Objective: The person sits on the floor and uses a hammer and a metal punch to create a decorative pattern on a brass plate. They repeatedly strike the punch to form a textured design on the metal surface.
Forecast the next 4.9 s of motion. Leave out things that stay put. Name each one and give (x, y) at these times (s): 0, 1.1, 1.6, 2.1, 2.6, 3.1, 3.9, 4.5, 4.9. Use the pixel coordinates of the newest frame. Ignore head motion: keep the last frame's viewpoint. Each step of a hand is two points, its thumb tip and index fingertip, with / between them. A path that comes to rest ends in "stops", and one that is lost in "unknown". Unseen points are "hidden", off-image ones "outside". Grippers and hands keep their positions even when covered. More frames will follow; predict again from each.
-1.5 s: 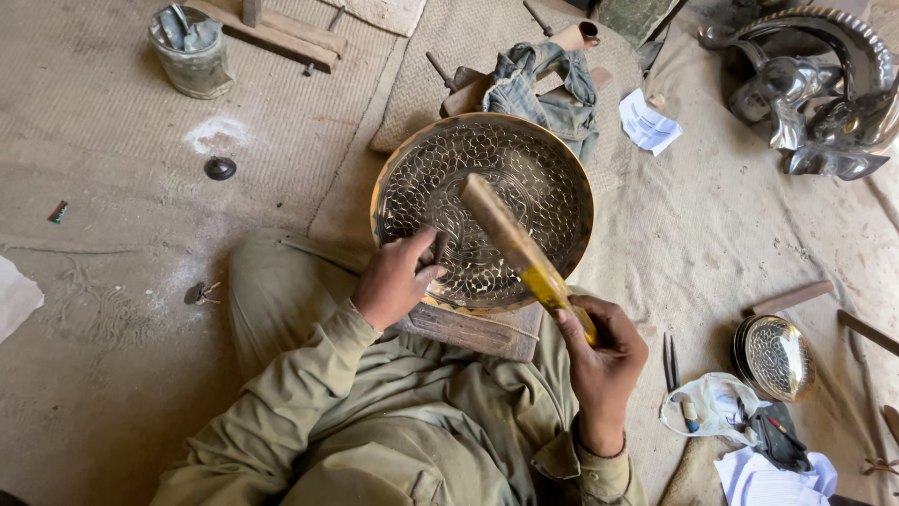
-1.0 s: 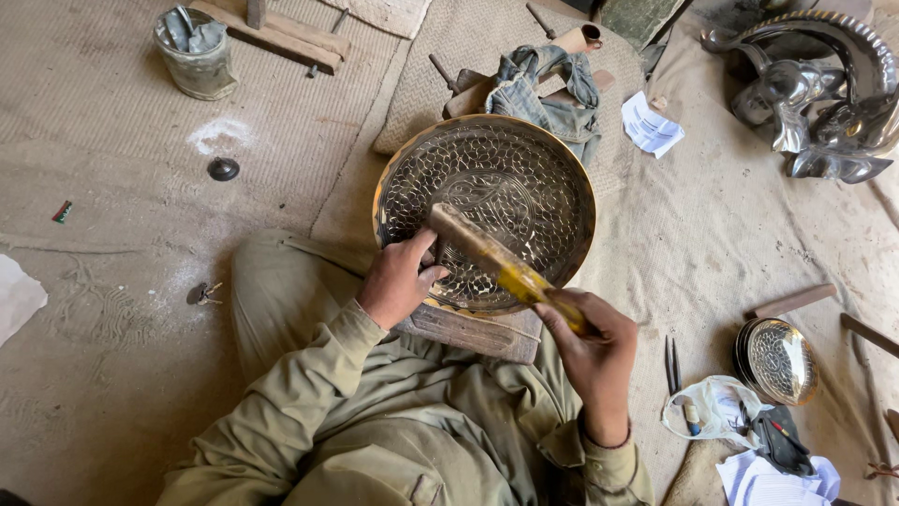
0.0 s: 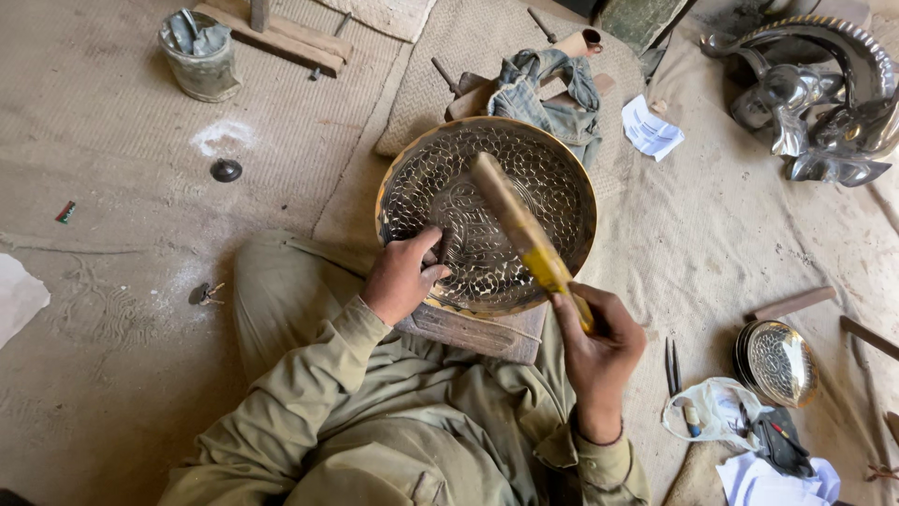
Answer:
wooden hammer stick with yellow grip: (531, 240) (529, 241) (509, 264) (516, 259) (526, 272) (533, 264) (521, 268) (518, 269) (534, 266)
small metal punch: (440, 246) (440, 246) (438, 249) (440, 250) (458, 242) (475, 250) stops
left hand: (449, 270)/(445, 237) (447, 269)/(445, 236) (448, 271)/(446, 238) (449, 274)/(444, 244) (465, 266)/(460, 241) (475, 275)/(479, 244) (473, 274)/(475, 248) stops
right hand: (552, 301)/(565, 288) (553, 299)/(562, 290) (549, 307)/(558, 296) (550, 314)/(563, 302) (532, 336)/(552, 304) (541, 327)/(562, 299) (534, 324)/(558, 296) stops

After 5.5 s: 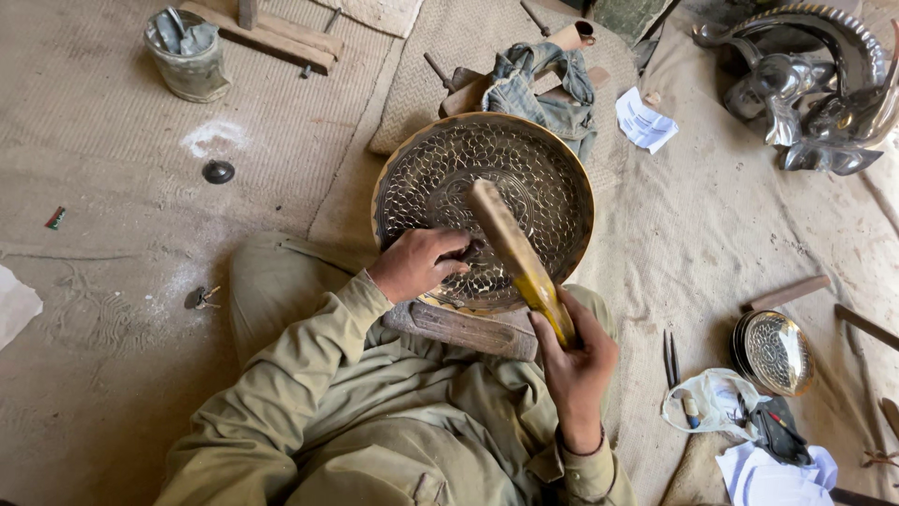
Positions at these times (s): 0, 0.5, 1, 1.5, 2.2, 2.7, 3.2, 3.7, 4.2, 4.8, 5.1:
wooden hammer stick with yellow grip: (521, 260) (515, 261) (515, 259) (527, 257) (531, 264) (528, 249) (516, 247) (510, 247) (521, 243) (511, 244) (515, 239)
right hand: (534, 316)/(560, 290) (531, 317)/(557, 289) (532, 317)/(559, 289) (529, 314)/(557, 286) (515, 324)/(534, 299) (542, 299)/(559, 281) (548, 299)/(558, 277) (556, 301)/(559, 276) (559, 302)/(560, 284) (557, 299)/(558, 277) (551, 296)/(555, 273)

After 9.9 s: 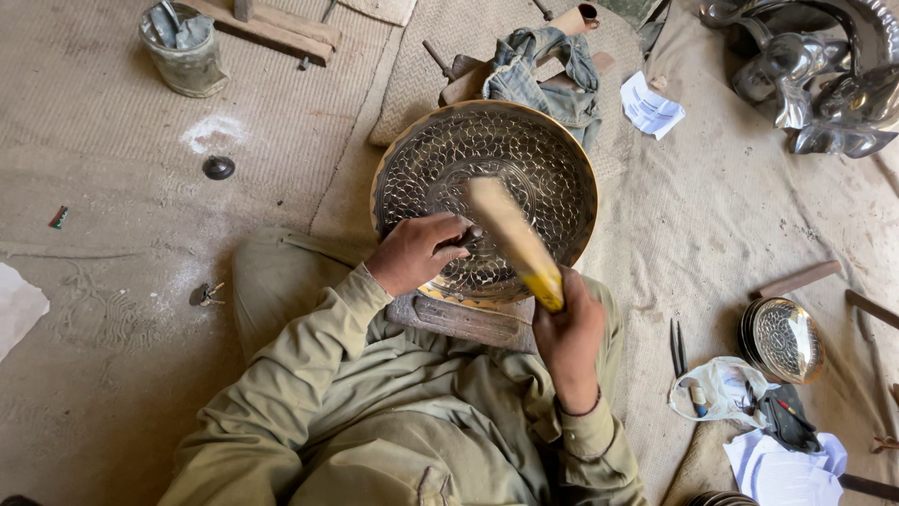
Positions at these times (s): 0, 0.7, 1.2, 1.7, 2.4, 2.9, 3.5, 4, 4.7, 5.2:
wooden hammer stick with yellow grip: (517, 245) (505, 245) (544, 260) (515, 245) (507, 248) (516, 245) (508, 246) (509, 246) (521, 242) (510, 244)
right hand: (552, 296)/(554, 269) (552, 304)/(552, 279) (521, 308)/(542, 296) (531, 306)/(554, 274) (527, 303)/(554, 277) stops

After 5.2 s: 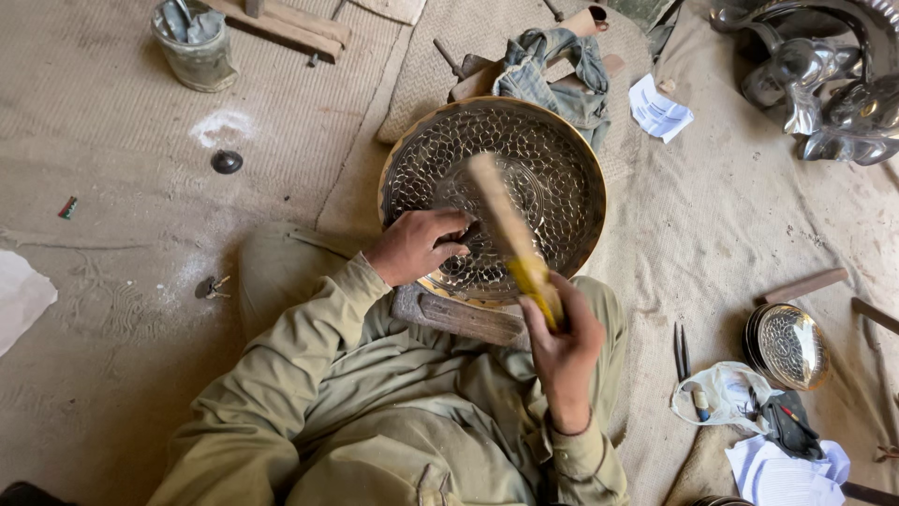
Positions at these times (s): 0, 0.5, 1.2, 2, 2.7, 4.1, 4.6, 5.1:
right hand: (529, 298)/(557, 273) (523, 309)/(550, 287) (529, 304)/(548, 285) (531, 306)/(549, 289) (527, 309)/(546, 292) (539, 303)/(554, 283) stops

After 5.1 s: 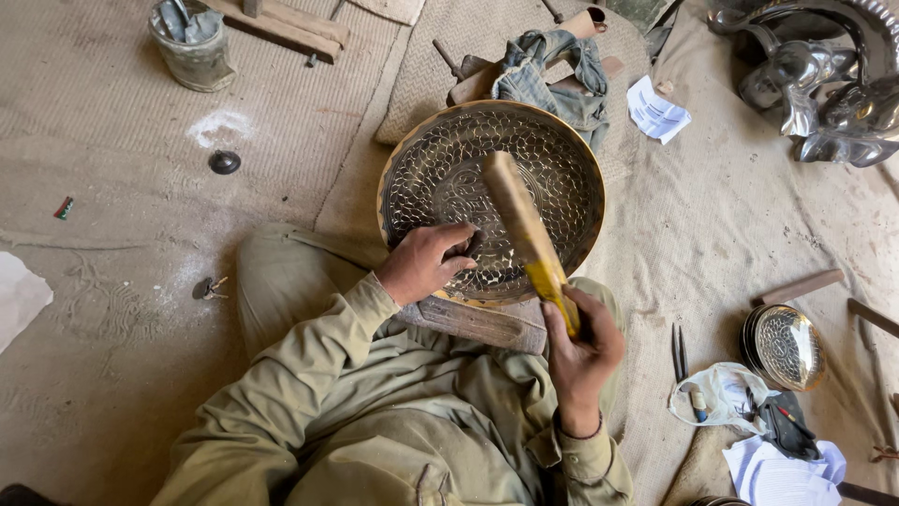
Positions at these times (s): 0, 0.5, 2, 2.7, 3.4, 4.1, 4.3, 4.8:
wooden hammer stick with yellow grip: (531, 240) (518, 249) (510, 237) (505, 243) (508, 246) (523, 239) (518, 243) (535, 233)
right hand: (542, 302)/(562, 287) (537, 306)/(555, 288) (530, 297)/(546, 277) (535, 297)/(552, 279) (529, 299)/(542, 285) (542, 296)/(557, 281) stops

